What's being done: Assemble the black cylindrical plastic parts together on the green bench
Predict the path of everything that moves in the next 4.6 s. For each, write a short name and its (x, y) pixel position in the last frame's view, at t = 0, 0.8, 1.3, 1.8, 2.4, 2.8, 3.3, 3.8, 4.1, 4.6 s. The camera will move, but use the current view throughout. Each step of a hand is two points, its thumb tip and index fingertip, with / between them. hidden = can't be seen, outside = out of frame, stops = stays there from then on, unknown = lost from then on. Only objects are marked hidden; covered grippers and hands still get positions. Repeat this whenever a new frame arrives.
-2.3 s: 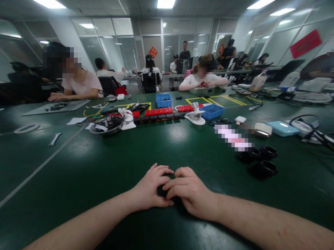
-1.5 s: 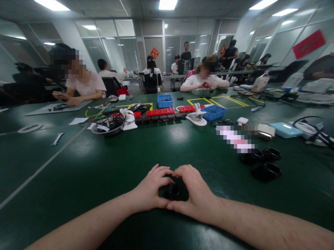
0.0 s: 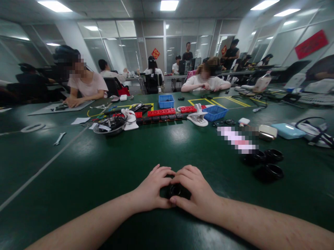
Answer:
black plastic ring collar: (176, 190) (176, 196) (172, 195) (177, 191) (177, 195) (173, 195) (172, 195) (177, 190) (177, 192) (175, 196)
left hand: (173, 206)/(180, 186) (173, 206)/(177, 192) (173, 208)/(179, 188) (174, 208)/(179, 186) (173, 206)/(179, 191) (173, 207)/(175, 194) (173, 205)/(177, 190) (173, 206)/(179, 187) (172, 206)/(181, 187) (174, 206)/(175, 193)
right hand: (171, 199)/(171, 185) (182, 202)/(171, 201) (178, 201)/(175, 209) (182, 197)/(174, 188) (179, 200)/(172, 198) (181, 200)/(176, 207) (181, 202)/(176, 211) (171, 201)/(172, 184) (174, 200)/(171, 189) (183, 203)/(172, 206)

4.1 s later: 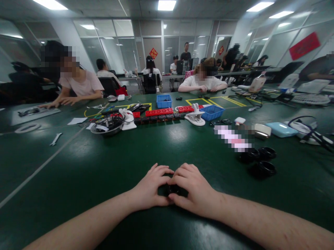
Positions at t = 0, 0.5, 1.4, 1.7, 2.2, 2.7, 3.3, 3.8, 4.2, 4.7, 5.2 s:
black cylindrical plastic body: (168, 190) (167, 192) (174, 195) (182, 192) (182, 186) (182, 186) (181, 189) (182, 186) (182, 187) (182, 189) (183, 185)
left hand: (170, 203)/(178, 184) (171, 204)/(172, 191) (162, 191)/(179, 174) (172, 197)/(189, 195) (183, 199)/(173, 184) (190, 195)/(172, 180) (176, 198)/(183, 187) (190, 193)/(173, 184) (181, 195)/(191, 182) (177, 197)/(183, 193) (184, 188)/(171, 184)
right hand: (171, 197)/(168, 186) (180, 200)/(169, 202) (181, 189)/(169, 164) (184, 205)/(174, 187) (180, 200)/(174, 189) (181, 199)/(177, 189) (181, 201)/(174, 189) (181, 198)/(176, 189) (180, 201)/(171, 188) (181, 202)/(175, 190) (181, 200)/(176, 189)

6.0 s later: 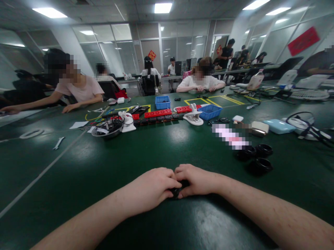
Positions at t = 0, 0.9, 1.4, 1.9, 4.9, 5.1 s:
left hand: (172, 196)/(184, 191) (179, 195)/(173, 187) stops
right hand: (179, 201)/(174, 190) (229, 105)/(232, 105) (232, 119)/(234, 118) (234, 120)/(237, 119) unknown

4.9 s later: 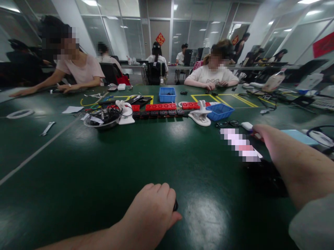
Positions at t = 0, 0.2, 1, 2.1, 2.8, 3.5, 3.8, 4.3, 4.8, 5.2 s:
black plastic ring collar: (175, 204) (175, 204) (171, 208) (174, 216) (176, 205) (174, 218) (173, 209) (175, 204) (174, 219) (175, 208)
left hand: (175, 214)/(170, 204) (176, 214)/(170, 205) (176, 235)/(174, 198) (168, 217)/(187, 218) (176, 216)/(166, 201) (169, 220)/(186, 219) (174, 221)/(176, 206) (183, 211)/(169, 198) (168, 219)/(186, 225) (172, 217)/(174, 206)

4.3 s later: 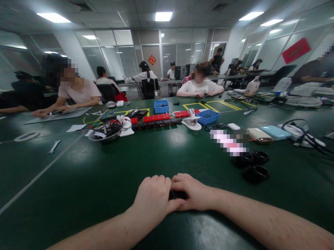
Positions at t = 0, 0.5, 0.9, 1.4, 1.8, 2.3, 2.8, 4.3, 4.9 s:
black plastic ring collar: (173, 195) (171, 202) (173, 197) (174, 194) (171, 197) (171, 199) (173, 195) (173, 196) (169, 193)
left hand: (180, 199)/(168, 191) (167, 202)/(180, 205) (171, 204)/(172, 196) (177, 197)/(167, 192) (170, 199)/(181, 195) (169, 206)/(178, 199) (176, 201)/(167, 195) (173, 205)/(171, 195) (176, 199)/(179, 187)

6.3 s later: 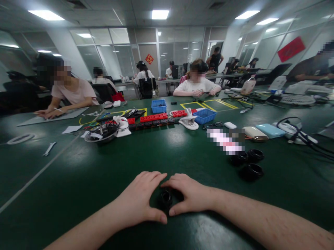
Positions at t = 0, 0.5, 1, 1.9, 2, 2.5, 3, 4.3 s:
black cylindrical plastic body: (165, 200) (163, 202) (162, 194) (155, 182) (155, 182) (155, 182) (156, 183) hidden
black plastic ring collar: (165, 197) (164, 199) (173, 175) (174, 171) (176, 171) (176, 176) (175, 178) hidden
left hand: (166, 223)/(165, 177) (169, 220)/(171, 188) (163, 204)/(166, 190) (158, 188)/(160, 179) stops
right hand: (170, 215)/(161, 189) (165, 218)/(157, 191) (174, 183)/(169, 171) (176, 178)/(173, 172) (177, 177)/(172, 166) (177, 183)/(169, 171) (172, 185)/(167, 173) (154, 185)/(153, 177)

